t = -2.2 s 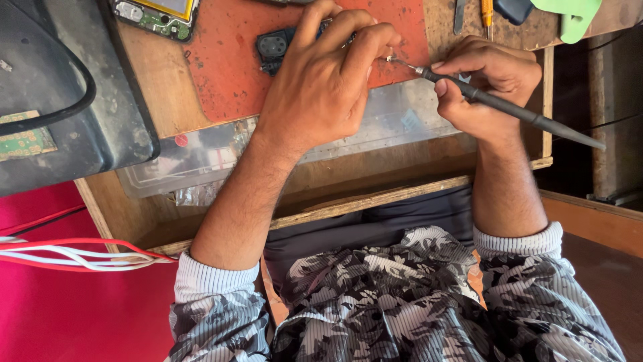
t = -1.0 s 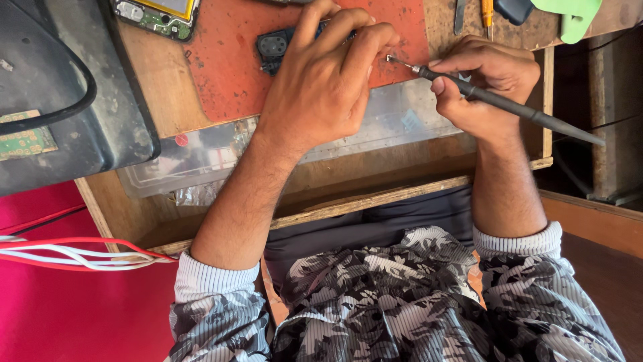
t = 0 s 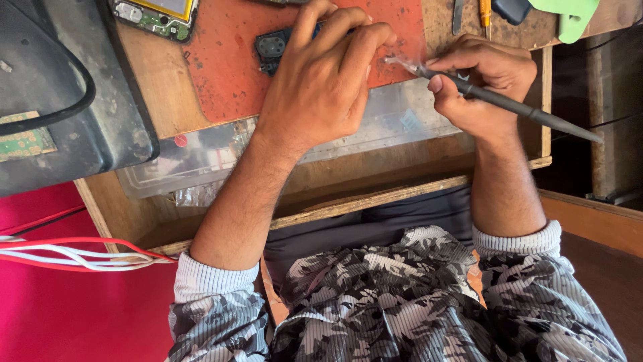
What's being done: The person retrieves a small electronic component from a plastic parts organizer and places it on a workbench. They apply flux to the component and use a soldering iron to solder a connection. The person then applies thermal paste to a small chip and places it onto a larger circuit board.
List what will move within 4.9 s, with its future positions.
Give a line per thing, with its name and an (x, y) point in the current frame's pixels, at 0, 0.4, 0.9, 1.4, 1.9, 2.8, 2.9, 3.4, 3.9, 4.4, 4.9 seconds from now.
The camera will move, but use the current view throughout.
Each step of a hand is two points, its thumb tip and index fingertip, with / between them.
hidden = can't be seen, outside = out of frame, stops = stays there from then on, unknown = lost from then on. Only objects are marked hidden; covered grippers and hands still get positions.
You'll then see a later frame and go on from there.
left hand: (356, 66)/(377, 39) (356, 61)/(373, 33) (356, 60)/(372, 31) (355, 61)/(373, 31) (356, 58)/(373, 32) (357, 54)/(371, 2) (362, 60)/(372, 1) (353, 54)/(371, 3) (353, 58)/(375, 13) stops
right hand: (429, 75)/(436, 63) (434, 75)/(440, 62) (431, 73)/(437, 62) (428, 75)/(436, 63) (428, 74)/(436, 60) (451, 59)/(458, 48) (451, 53)/(459, 42) (440, 57)/(447, 48) (429, 63)/(436, 52) stops

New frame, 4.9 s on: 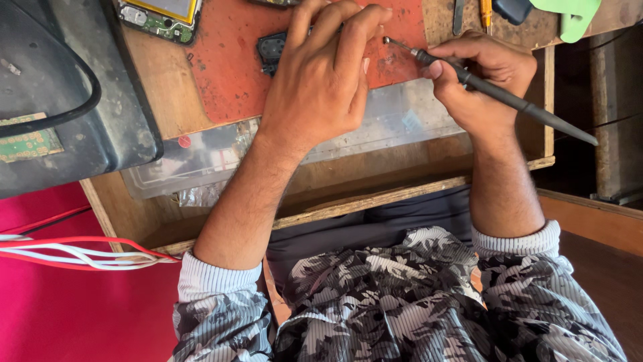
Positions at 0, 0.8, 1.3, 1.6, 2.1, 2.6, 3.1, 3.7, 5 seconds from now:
black soldering iron: (493, 92) (494, 90) (498, 84) (494, 79) (507, 92) (497, 89) (493, 93) (489, 92) (493, 106)
tiny silver component: (386, 40) (392, 37) (399, 26) (393, 34) (393, 34) (393, 34) (387, 42) (385, 48) (385, 48)
left hand: (356, 58)/(375, 15) (354, 57)/(373, 15) (358, 64)/(377, 16) (359, 62)/(378, 16) (349, 54)/(368, 11) (344, 51)/(367, 12) (351, 71)/(368, 50) (351, 69)/(364, 36) (348, 80)/(362, 65)
right hand: (430, 61)/(437, 54) (434, 58)/(443, 53) (443, 47)/(447, 43) (446, 41)/(451, 34) (447, 59)/(454, 54) (442, 55)/(448, 52) (432, 64)/(443, 58) (434, 61)/(439, 48) (430, 78)/(436, 70)

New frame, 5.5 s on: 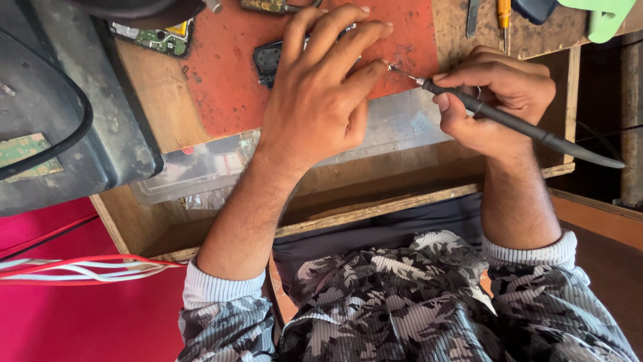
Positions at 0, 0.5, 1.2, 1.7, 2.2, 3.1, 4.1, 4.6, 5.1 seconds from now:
left hand: (355, 87)/(371, 75) (358, 88)/(370, 76) (357, 88)/(370, 74) (357, 88)/(368, 72) (357, 86)/(369, 73) (356, 86)/(370, 67) (346, 77)/(383, 41) (349, 77)/(385, 40) (351, 67)/(377, 40)

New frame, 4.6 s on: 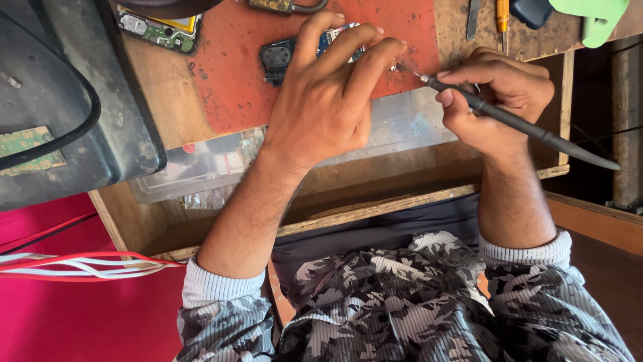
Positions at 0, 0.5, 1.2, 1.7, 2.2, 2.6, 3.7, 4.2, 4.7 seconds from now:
black soldering iron: (506, 118) (506, 116) (508, 117) (628, 119) hidden hidden hidden hidden hidden
tiny silver component: (393, 68) (393, 68) (395, 67) (370, 225) (370, 225) (370, 225) (370, 225) (389, 185) (409, 145)
wooden drawer with purple front: (335, 177) (335, 177) (335, 177) (335, 177) (335, 177) (321, 174) (338, 126) (318, 190) (318, 190)
left hand: (354, 76)/(390, 40) (355, 67)/(382, 40) (363, 79)/(374, 67) (361, 70)/(380, 51) (264, 169)/(264, 168) (234, 254)/(238, 254) (228, 116)/(234, 113) (286, 126)/(277, 141) (297, 128)/(286, 140)
right hand: (441, 86)/(448, 75) (440, 85)/(449, 74) (441, 87)/(449, 74) (627, 58)/(640, 47) outside (602, 134)/(607, 120) (414, 71)/(415, 76) (415, 87)/(404, 76) (406, 55)/(419, 54)

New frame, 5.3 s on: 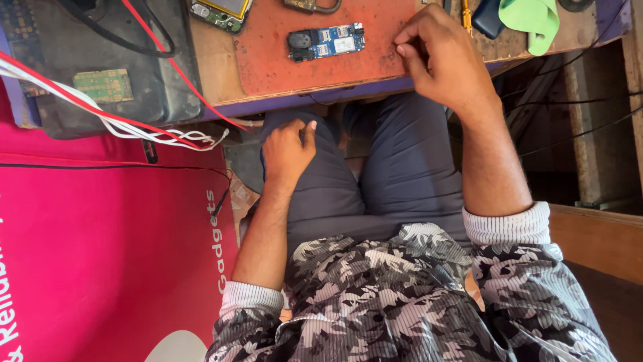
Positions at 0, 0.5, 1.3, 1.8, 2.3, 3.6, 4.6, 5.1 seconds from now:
tiny silver component: (395, 46) (394, 101) (392, 264) (387, 256) (395, 244) (428, 153) hidden hidden
blue phone circuit board: (325, 42) (325, 42) (325, 42) (325, 42) (325, 42) (322, 45) (328, 56) (334, 56)
left hand: (313, 123)/(303, 135) (320, 122)/(320, 120) (307, 172)/(403, 125) (303, 179)/(397, 129) (305, 184)/(397, 137) (336, 83)/(327, 59) (352, 108)/(341, 72) (345, 91)/(343, 76)
right hand: (405, 46)/(407, 40) (416, 69)/(417, 62) (398, 249)/(410, 220) (431, 226)/(446, 214) (408, 234)/(416, 217) (426, 152)/(438, 145) (409, 22)/(407, 5) unknown

